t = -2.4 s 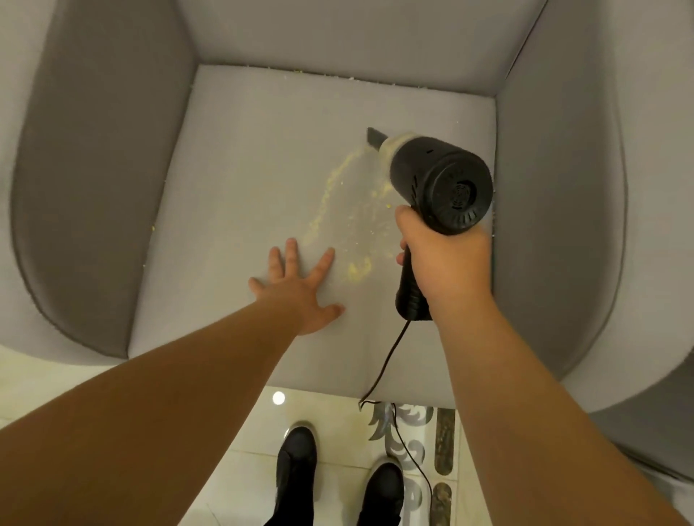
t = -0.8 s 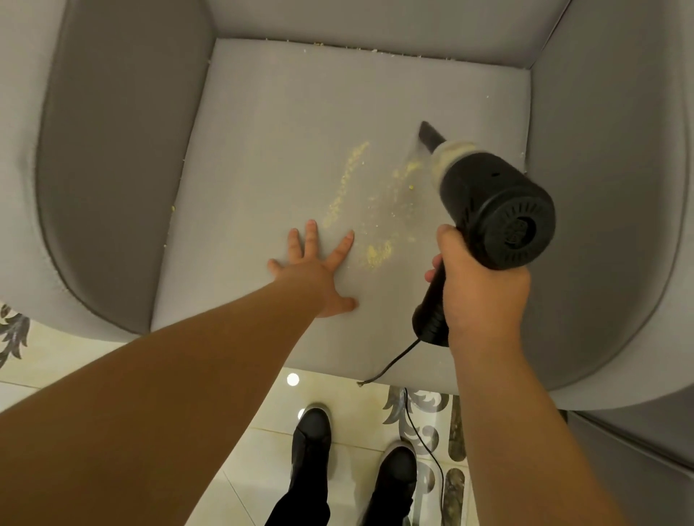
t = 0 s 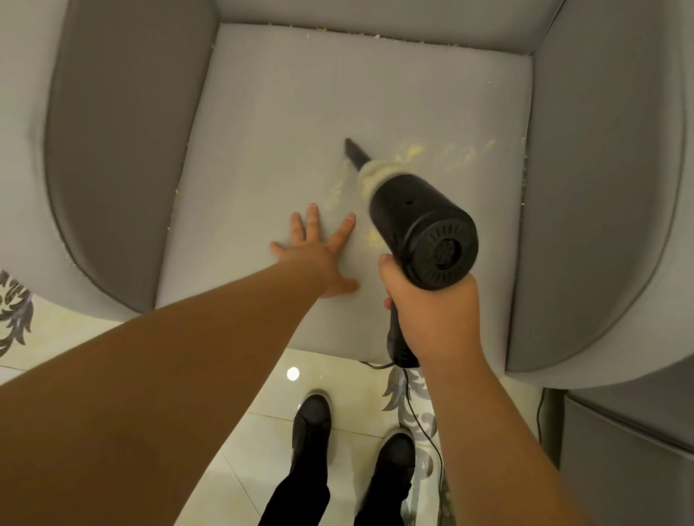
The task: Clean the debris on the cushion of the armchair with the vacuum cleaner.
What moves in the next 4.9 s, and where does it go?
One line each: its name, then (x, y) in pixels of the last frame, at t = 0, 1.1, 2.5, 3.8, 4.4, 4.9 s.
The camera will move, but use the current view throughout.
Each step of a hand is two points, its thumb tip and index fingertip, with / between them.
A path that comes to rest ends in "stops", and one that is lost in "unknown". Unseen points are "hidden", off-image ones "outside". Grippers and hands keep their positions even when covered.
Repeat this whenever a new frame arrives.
black handheld vacuum cleaner: (415, 226) (383, 283) (531, 266) (474, 304) (502, 339) (497, 364)
left hand: (361, 284)/(349, 214) (340, 318)/(330, 261) (370, 331)/(366, 276) (375, 342)/(375, 273) (372, 355)/(371, 288) (353, 375)/(360, 310)
right hand: (385, 259)/(400, 256) (354, 322)/(368, 321) (479, 294)/(485, 301) (443, 341)/(453, 342) (461, 373)/(470, 378) (455, 404)/(466, 406)

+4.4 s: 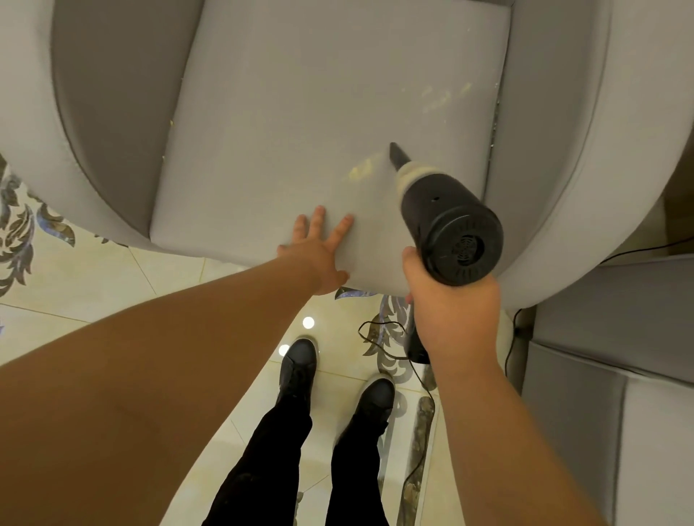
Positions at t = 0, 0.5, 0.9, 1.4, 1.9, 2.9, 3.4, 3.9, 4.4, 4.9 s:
black handheld vacuum cleaner: (445, 221) (439, 241) (347, 258) (344, 258) (386, 258) (471, 133) (461, 152) (472, 162) (511, 55) (499, 2)
left hand: (347, 275)/(348, 213) (329, 292)/(337, 234) (303, 297)/(310, 246) (293, 302)/(306, 251) (320, 295)/(331, 239) (381, 209)/(383, 164) (375, 195)/(376, 153) (375, 186)/(376, 146) (381, 193)/(381, 142) (386, 193)/(381, 142)
right hand: (410, 251)/(418, 259) (403, 274)/(414, 281) (323, 295)/(341, 295) (325, 304)/(337, 305) (365, 301)/(370, 308) (436, 148)/(441, 168) (414, 172)/(431, 181) (428, 193)/(445, 188) (462, 61)/(476, 84) (452, 13)/(457, 35)

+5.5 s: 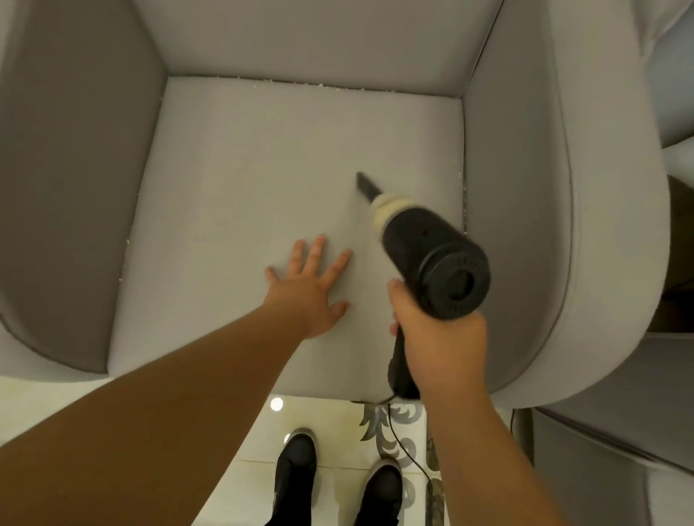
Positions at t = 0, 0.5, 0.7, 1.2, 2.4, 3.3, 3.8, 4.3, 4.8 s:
black handheld vacuum cleaner: (428, 255) (374, 320) (427, 323) (463, 353) (394, 485) hidden hidden hidden outside
left hand: (348, 302)/(346, 250) (324, 359)/(318, 304) (311, 378)/(304, 326) (313, 392)/(303, 340) (281, 428)/(284, 364) (384, 513)/(354, 420) unknown
right hand: (391, 284)/(404, 283) (348, 358)/(357, 364) (391, 360)/(402, 362) (420, 378)/(435, 373) outside unknown

